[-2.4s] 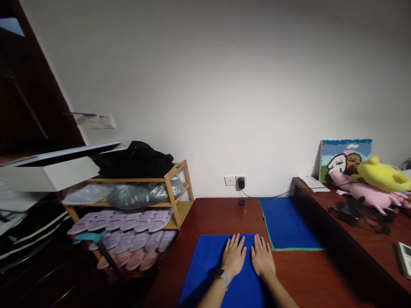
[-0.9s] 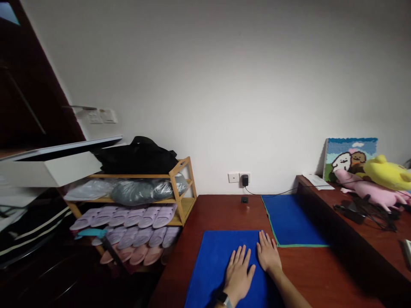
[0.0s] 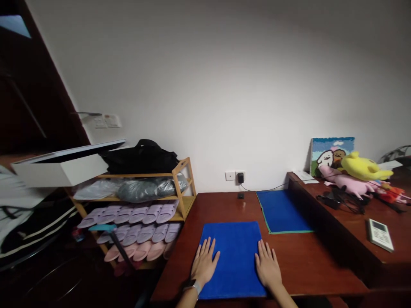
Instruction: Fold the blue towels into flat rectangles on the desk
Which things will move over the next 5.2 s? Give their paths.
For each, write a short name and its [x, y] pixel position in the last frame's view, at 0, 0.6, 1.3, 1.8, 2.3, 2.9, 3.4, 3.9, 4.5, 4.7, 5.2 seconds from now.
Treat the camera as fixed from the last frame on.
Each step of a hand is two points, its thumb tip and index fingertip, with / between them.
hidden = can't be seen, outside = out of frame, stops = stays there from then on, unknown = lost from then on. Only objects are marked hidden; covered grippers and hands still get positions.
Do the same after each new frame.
left hand: [218, 252]/[214, 239] [242, 261]/[241, 246] [211, 257]/[208, 244] [227, 247]/[223, 235] [221, 256]/[219, 243] [213, 264]/[206, 249] [211, 265]/[206, 251] [231, 244]/[228, 232] [219, 232]/[214, 224] [214, 232]/[210, 224] [229, 229]/[226, 220]
right hand: [256, 255]/[259, 243] [257, 255]/[258, 242] [252, 258]/[254, 244] [251, 257]/[253, 244] [251, 255]/[254, 243] [258, 265]/[259, 251] [251, 231]/[253, 222] stops

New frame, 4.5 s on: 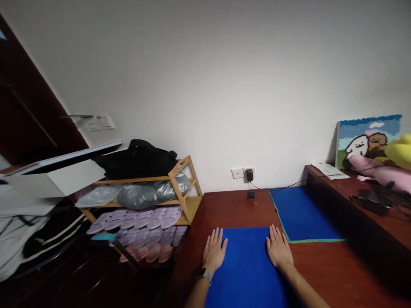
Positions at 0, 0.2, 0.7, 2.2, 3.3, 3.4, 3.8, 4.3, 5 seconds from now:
left hand: [228, 239]/[223, 228] [222, 238]/[218, 228] [239, 237]/[235, 225] [255, 252]/[253, 236] [218, 270]/[213, 253] [220, 269]/[217, 252] [275, 289]/[273, 265] [213, 291]/[209, 268] unknown

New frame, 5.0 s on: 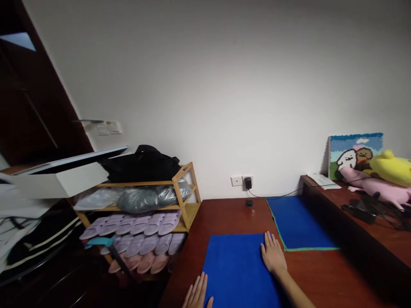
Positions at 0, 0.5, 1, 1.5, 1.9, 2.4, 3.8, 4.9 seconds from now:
right hand: [262, 244]/[266, 233] [265, 244]/[267, 233] [265, 244]/[267, 233] [264, 244]/[267, 234] [263, 251]/[268, 240] [265, 252]/[268, 241] [273, 294]/[275, 273] [264, 245]/[266, 234]

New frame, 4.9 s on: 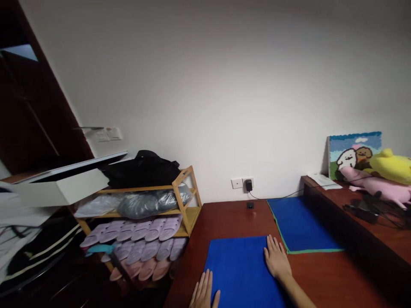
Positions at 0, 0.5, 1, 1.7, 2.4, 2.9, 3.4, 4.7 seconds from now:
left hand: [215, 291]/[212, 271] [247, 262]/[244, 247] [223, 249]/[217, 239] [222, 250]/[218, 239] [222, 287]/[217, 267] [221, 287]/[217, 266] [223, 281]/[219, 263] [218, 249]/[212, 238]
right hand: [265, 247]/[268, 236] [267, 246]/[268, 235] [266, 248]/[268, 236] [267, 278]/[269, 261] [266, 275]/[269, 258] [265, 245]/[267, 233] [263, 245]/[266, 234] [260, 246]/[262, 234]

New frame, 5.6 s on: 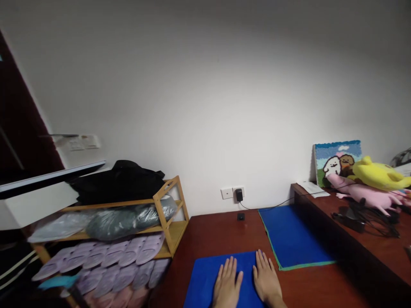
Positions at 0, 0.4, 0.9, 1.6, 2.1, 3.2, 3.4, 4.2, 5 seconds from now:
left hand: [240, 273]/[234, 258] [207, 288]/[197, 272] [207, 286]/[198, 271] [219, 304]/[212, 283] outside/[192, 288] [209, 277]/[205, 262] [203, 279]/[199, 265] [244, 305]/[241, 280] outside/[189, 300]
right hand: [253, 266]/[256, 253] [253, 267]/[257, 253] [262, 297]/[264, 277] [263, 298]/[266, 277] [256, 272]/[258, 256] [255, 268]/[258, 253] [255, 268]/[258, 253] [259, 294]/[263, 274] outside

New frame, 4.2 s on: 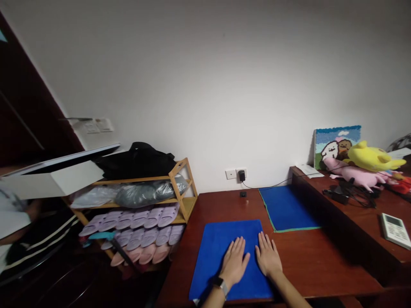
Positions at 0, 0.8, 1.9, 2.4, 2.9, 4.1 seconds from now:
plain blue towel: [230, 258] [230, 258] [230, 258] [230, 258] hidden [292, 257]
blue towel with green trim: [286, 208] [286, 208] [286, 208] [287, 215] [292, 237] hidden
left hand: [244, 254]/[242, 239] [208, 267]/[201, 251] unknown
right hand: [256, 248]/[259, 235] [257, 282]/[260, 264] [271, 260]/[269, 247] [272, 247]/[275, 235] [272, 294]/[271, 270] [330, 207]/[322, 207]

